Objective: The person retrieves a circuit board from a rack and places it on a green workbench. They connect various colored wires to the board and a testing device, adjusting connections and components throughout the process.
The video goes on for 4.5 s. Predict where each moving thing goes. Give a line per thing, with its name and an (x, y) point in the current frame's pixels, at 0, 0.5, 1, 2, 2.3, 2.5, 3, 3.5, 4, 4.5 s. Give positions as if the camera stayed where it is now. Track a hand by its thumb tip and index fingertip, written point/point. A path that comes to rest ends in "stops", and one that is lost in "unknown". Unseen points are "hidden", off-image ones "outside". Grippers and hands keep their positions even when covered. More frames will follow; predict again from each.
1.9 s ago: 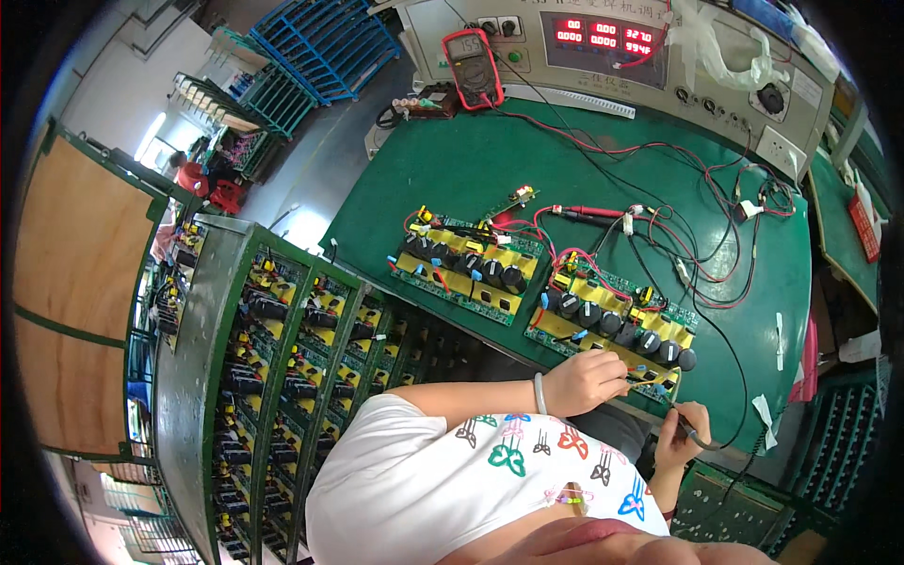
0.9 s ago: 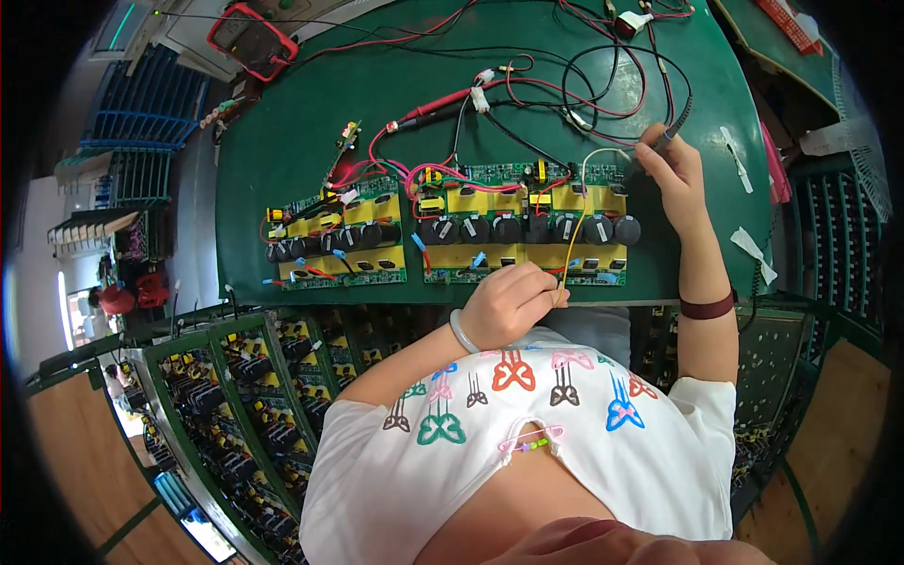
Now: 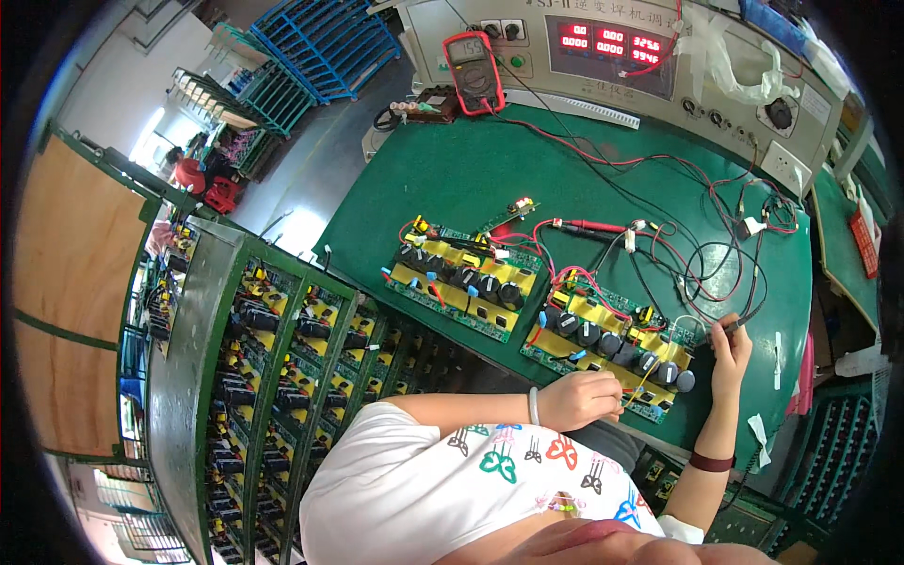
black test probe with cable: (727, 329) (713, 327) (711, 324) (714, 322) (733, 313) (765, 252) (743, 219) hidden hidden hidden
yellow and white lead wire: (651, 367) (646, 358) (637, 357) (648, 355) (668, 354) (722, 350) hidden hidden hidden hidden
pink wire harness: (569, 271) (569, 271) (569, 271) (569, 271) (569, 271) (569, 271) (569, 271) (569, 268) (568, 265) (581, 248)
left hand: (615, 418)/(611, 409) (608, 420)/(616, 411) (606, 421)/(616, 410) (619, 416)/(618, 408) (624, 424)/(625, 414) (665, 421)/(662, 407) (676, 412)/(687, 398) (585, 297)/(595, 282) (617, 315)/(635, 307) (631, 310)/(646, 306)
right hand: (716, 324)/(716, 333) (703, 322)/(701, 325) (691, 324)/(694, 326) (698, 317)/(700, 324) (732, 300)/(728, 307) (757, 257)/(758, 265) (734, 218)/(750, 208) (730, 229)/(741, 207) (660, 301)/(668, 298) (675, 304)/(683, 302)

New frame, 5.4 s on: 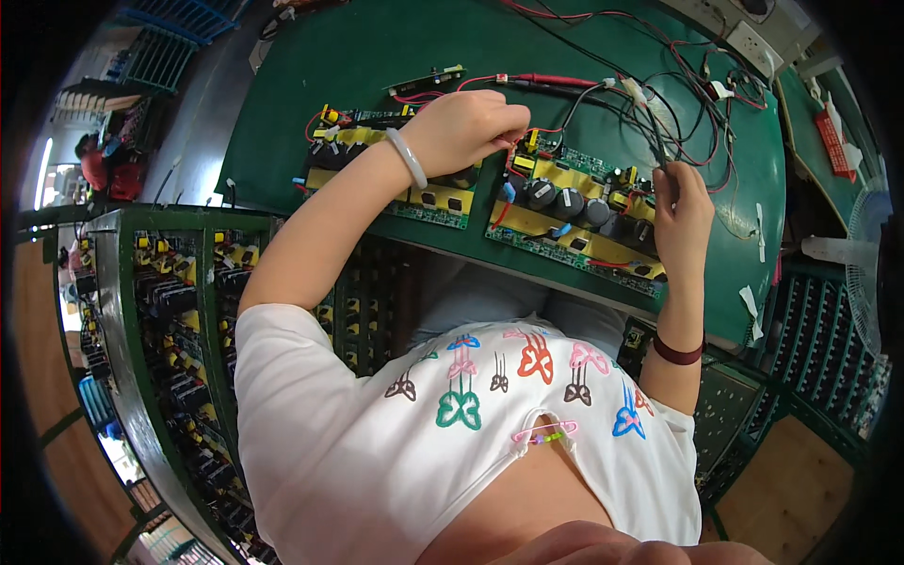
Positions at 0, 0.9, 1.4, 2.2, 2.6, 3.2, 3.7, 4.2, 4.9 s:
white connector with red and black wires: (634, 92) (634, 92) (634, 92) (623, 33) (642, 99) (635, 85) (657, 87) (653, 96) (643, 106)
black wire with white plug: (576, 103) (576, 103) (576, 103) (576, 103) (576, 103) (587, 88) (627, 93) (624, 102) (618, 113)
pink wire harness: (510, 147) (508, 144) (520, 141) hidden hidden hidden (464, 121) stops
left hand: (509, 142)/(507, 132) (504, 144)/(511, 141) (514, 143)/(512, 136) (634, 28)/(636, 37) (660, 93)/(648, 94) (588, 102)/(585, 70) (630, 97)/(637, 85) (630, 105)/(634, 94) (619, 109)/(632, 81)
right hand: (658, 171)/(666, 169) (660, 171)/(668, 171) (659, 170)/(667, 167) (654, 171)/(662, 161) (667, 95)/(669, 67) (659, 80)/(659, 64) (683, 82)/(683, 62) (676, 89)/(685, 65) (656, 105)/(668, 80)

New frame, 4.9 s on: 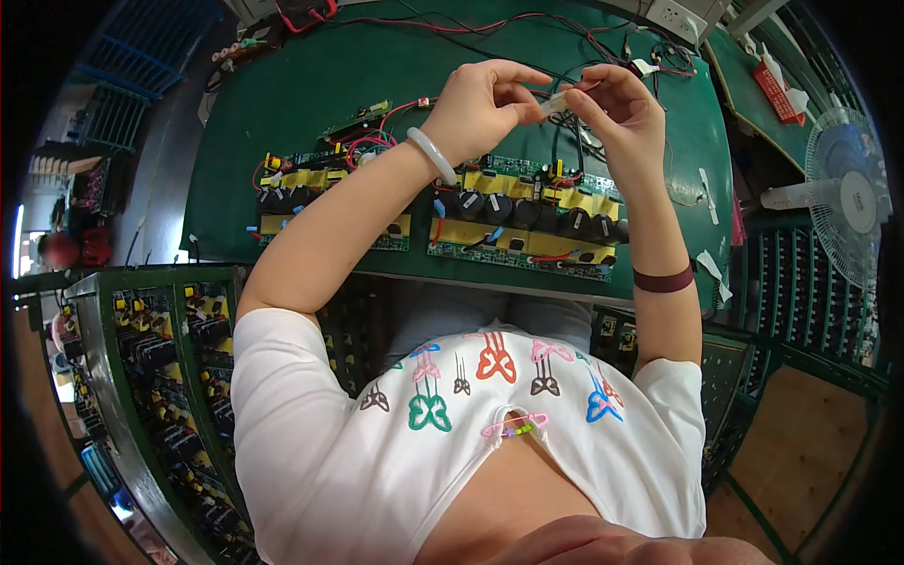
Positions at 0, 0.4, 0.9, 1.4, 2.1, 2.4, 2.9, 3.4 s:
black test probe with cable: hidden hidden (633, 78) (711, 138) (615, 242) (549, 292) (539, 296) (534, 296)
yellow and white lead wire: hidden hidden hidden (680, 205) (504, 228) (454, 206) (452, 215) (448, 214)
black wire with white plug: (537, 113) (484, 109) stops
left hand: (536, 109)/(545, 78) (455, 77)/(444, 41) (406, 184)/(412, 151) (598, 275)/(623, 198) (452, 297)/(465, 284) (437, 272)/(442, 259) (454, 271)/(460, 263) unknown
right hand: (569, 96)/(578, 69) (651, 65)/(660, 52) (628, 66)/(639, 61) (698, 139)/(716, 155) (597, 252)/(602, 236) (517, 283)/(522, 273) (506, 278)/(513, 269) (501, 279)/(507, 269)

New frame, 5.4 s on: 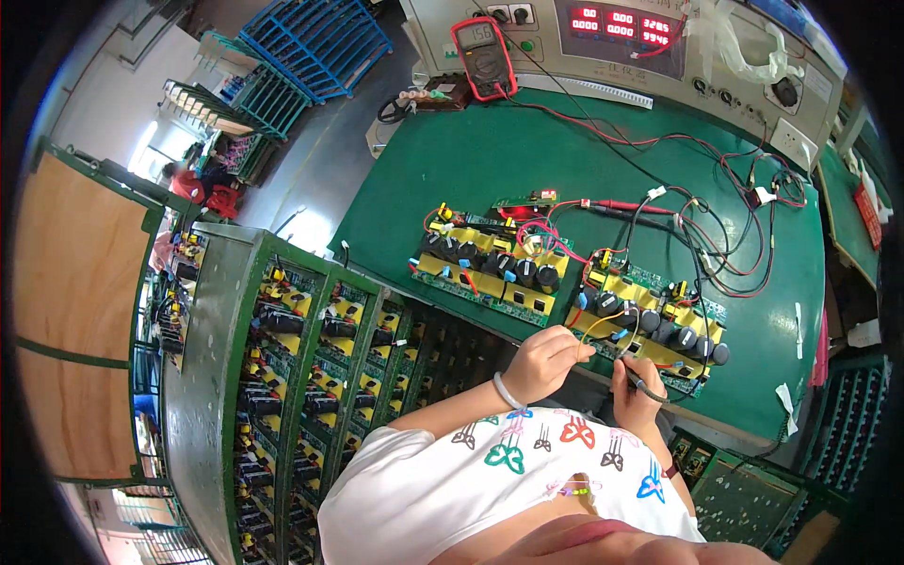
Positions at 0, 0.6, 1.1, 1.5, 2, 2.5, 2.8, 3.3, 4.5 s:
black test probe with cable: (634, 379) (633, 381) (634, 383) (636, 381) (637, 382) (636, 382) (636, 382) (635, 383) (648, 393)
left hand: (577, 358)/(591, 349) (581, 356)/(589, 344) (578, 352)/(593, 319) (578, 350)/(591, 309) (577, 349)/(588, 315) (577, 348)/(587, 316) (579, 351)/(592, 319) (585, 352)/(598, 328) (580, 348)/(588, 339)
right hand: (614, 365)/(626, 361) (613, 367)/(624, 362) (616, 368)/(625, 358) (617, 370)/(625, 358) (618, 370)/(628, 359) (618, 370)/(628, 363) (619, 371)/(628, 362) (618, 374)/(627, 365) (633, 380)/(642, 373)

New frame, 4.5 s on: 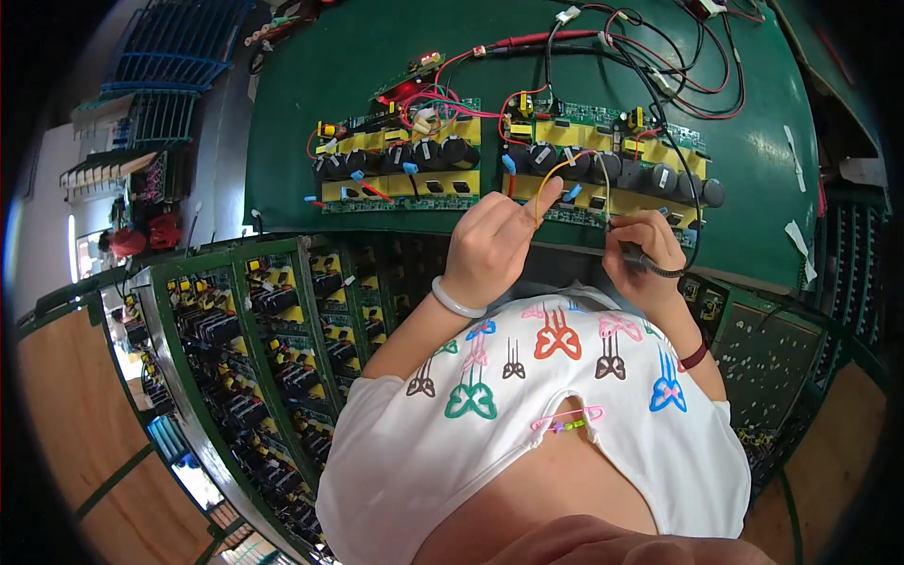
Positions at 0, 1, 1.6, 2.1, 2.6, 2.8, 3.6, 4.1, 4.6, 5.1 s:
black test probe with cable: (634, 256) (674, 99) (638, 61) (621, 58) (597, 51) (590, 56) (584, 70) (609, 73) (753, 37) (690, 14)
yellow and white lead wire: (571, 161) (575, 122) (571, 131) (571, 132) (557, 125) (552, 125) (552, 132) (553, 121) (762, 175) hidden
left hand: (533, 221)/(537, 208) (535, 220)/(570, 182) (525, 225)/(573, 179) (536, 225)/(580, 174) (538, 219)/(581, 170) (540, 217)/(578, 173) (538, 223)/(579, 168) (546, 215)/(575, 154) (728, 277)/(745, 258) (577, 236)/(598, 210)
right hand: (611, 242)/(619, 232) (654, 130)/(660, 120) (631, 112)/(638, 104) (634, 111)/(639, 104) (611, 101)/(615, 92) (596, 97)/(600, 89) (593, 108)/(600, 100) (603, 100)/(608, 91) (728, 46)/(733, 46) (686, 9)/outside

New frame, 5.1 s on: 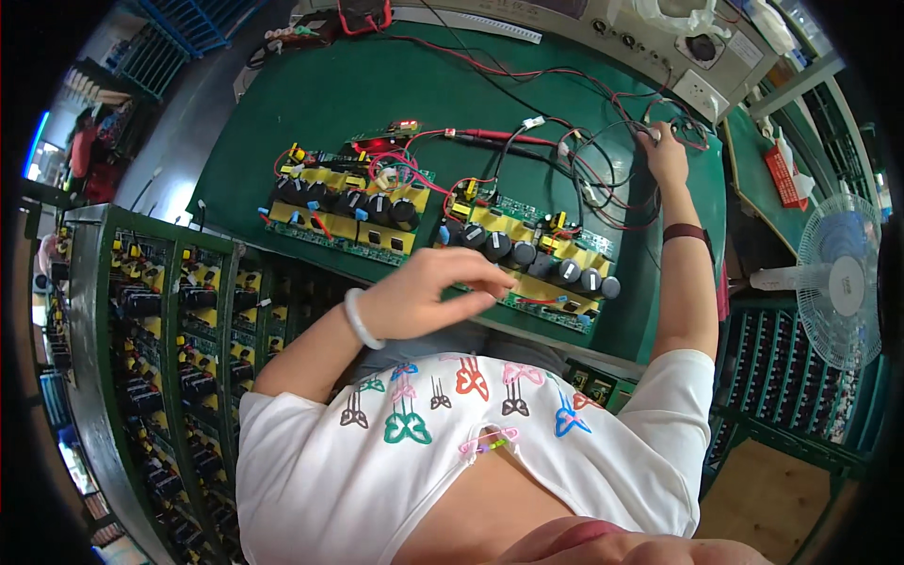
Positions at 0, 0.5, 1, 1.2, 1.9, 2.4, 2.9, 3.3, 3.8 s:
green and yellow circuit board: (525, 257) (525, 257) (514, 252) (517, 250) (562, 262) (555, 252) (561, 259) (570, 270) (571, 272)
green and yellow circuit board: (349, 203) (349, 203) (349, 203) (349, 203) (357, 202) (350, 202) (380, 216) (405, 234) (420, 230)
pink wire harness: (414, 172) (444, 187) (455, 193) (458, 184) stops
left hand: (488, 303)/(510, 285) (432, 191)/(445, 177) (451, 189)/(455, 174) (456, 188)/(458, 174) (305, 154)/(290, 137) (296, 206)/(282, 187) (303, 215)/(303, 195) (319, 225)/(324, 204) (387, 188)/(411, 149)
right hand: (637, 132)/(653, 124) (652, 150)/(661, 128) (512, 273)/(511, 232) (508, 266)/(511, 227) (569, 280)/(576, 251) (557, 268)/(568, 237) (558, 275)/(572, 246) (566, 289)/(580, 262) (565, 283)/(578, 260)

